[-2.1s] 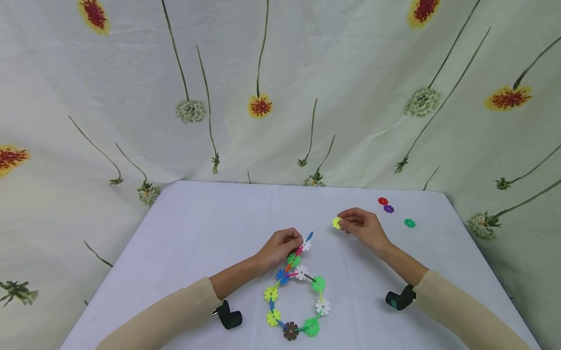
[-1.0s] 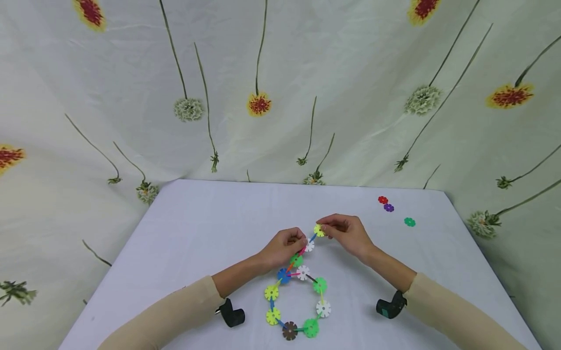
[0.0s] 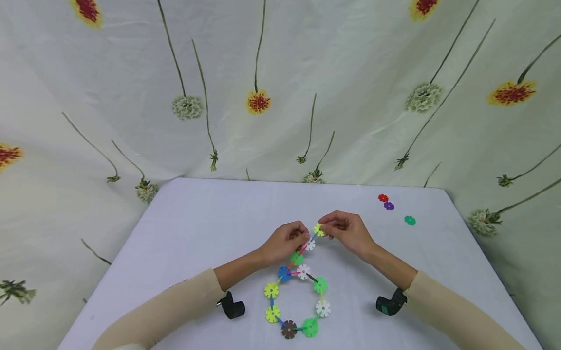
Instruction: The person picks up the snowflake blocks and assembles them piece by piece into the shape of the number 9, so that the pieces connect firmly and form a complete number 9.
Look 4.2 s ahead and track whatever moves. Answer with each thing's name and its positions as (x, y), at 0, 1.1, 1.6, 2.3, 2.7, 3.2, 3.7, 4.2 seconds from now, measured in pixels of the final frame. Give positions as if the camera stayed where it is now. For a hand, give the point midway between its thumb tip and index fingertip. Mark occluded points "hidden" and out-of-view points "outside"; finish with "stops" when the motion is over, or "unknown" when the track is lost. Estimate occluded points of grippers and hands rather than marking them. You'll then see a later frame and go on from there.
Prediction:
purple snowflake block: (389, 205) hidden (389, 205) (389, 204) (383, 203) (367, 214) (345, 224) (330, 231)
right hand: (309, 224) (358, 213) (379, 207) (379, 205) (371, 205) (356, 214) (334, 227) (317, 232)

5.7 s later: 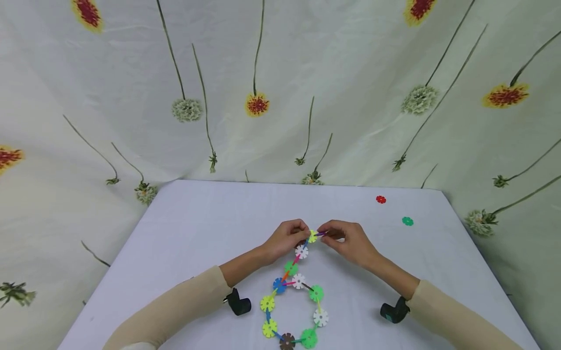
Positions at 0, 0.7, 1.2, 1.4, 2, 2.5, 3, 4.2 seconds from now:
green snowflake block: (408, 221) (408, 221) (408, 221) (408, 221) (405, 220) (400, 220) (386, 222) (336, 235)
right hand: (308, 237) (344, 225) (385, 218) (395, 221) (396, 219) (392, 217) (379, 217) (328, 231)

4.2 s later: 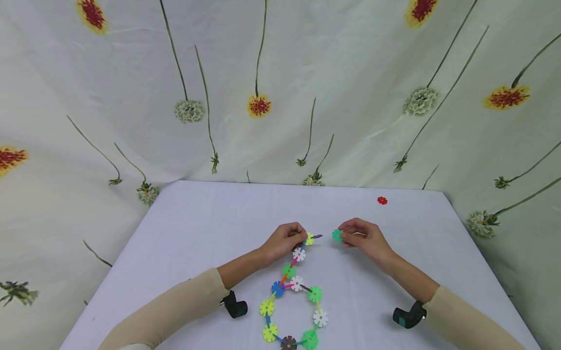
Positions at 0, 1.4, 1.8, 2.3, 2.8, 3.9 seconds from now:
green snowflake block: (337, 235) (326, 237) (323, 236) stops
right hand: (329, 232) (316, 233) (327, 229) (358, 213) (375, 202) (373, 199)

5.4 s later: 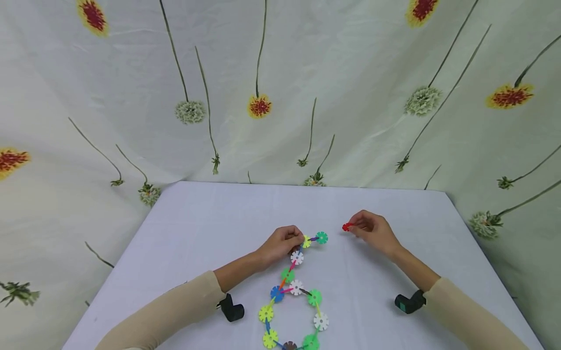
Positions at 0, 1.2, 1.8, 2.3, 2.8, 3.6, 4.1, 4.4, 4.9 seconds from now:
multicolored snowflake block assembly: (291, 301) (293, 302) (294, 302) (295, 302) (294, 302) (302, 299) (306, 291) (304, 280) (306, 282)
yellow snowflake block: (306, 241) (309, 243) (310, 244) (311, 242) (312, 242) (325, 242) (335, 240) (341, 242) (350, 258)
purple snowflake block: (314, 239) (317, 240) (318, 241) (319, 239) hidden hidden (344, 244) (349, 248) (358, 261)
green snowflake block: (322, 237) (324, 239) (326, 240) (327, 238) (328, 242) (342, 245) (352, 246) (357, 253) (364, 267)
red snowflake block: (347, 227) (334, 236) (335, 238) hidden hidden hidden hidden (366, 259) (372, 278)
left hand: (293, 240) (295, 241) (297, 241) (298, 239) (298, 240) (274, 284) (278, 276) (277, 262) (283, 260)
right hand: (339, 226) (323, 239) (323, 239) (314, 231) (303, 236) (316, 237) (325, 237) (327, 238) (310, 251)

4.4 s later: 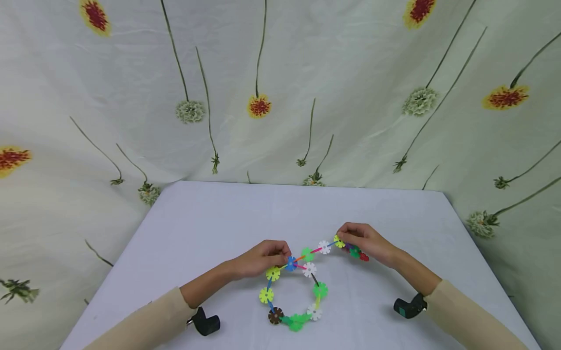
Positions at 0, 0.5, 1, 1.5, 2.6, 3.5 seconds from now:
multicolored snowflake block assembly: (303, 278) (305, 280) (308, 277) (317, 249) (322, 235) (317, 244)
yellow snowflake block: (339, 241) (349, 257) (358, 260) (366, 255) (351, 272) (326, 287)
purple snowflake block: (347, 247) (357, 260) (364, 266) (369, 266) (347, 282) (318, 292)
green snowflake block: (355, 252) (363, 265) (369, 275) (370, 277) (342, 291) (310, 299)
red snowflake block: (364, 257) (370, 275) (375, 283) (372, 287) (337, 301) (301, 306)
left hand: (276, 261) (282, 258) (287, 251) (267, 233) (275, 223) (280, 219)
right hand: (326, 237) (309, 250) (308, 252) (323, 232) (329, 232) (322, 247)

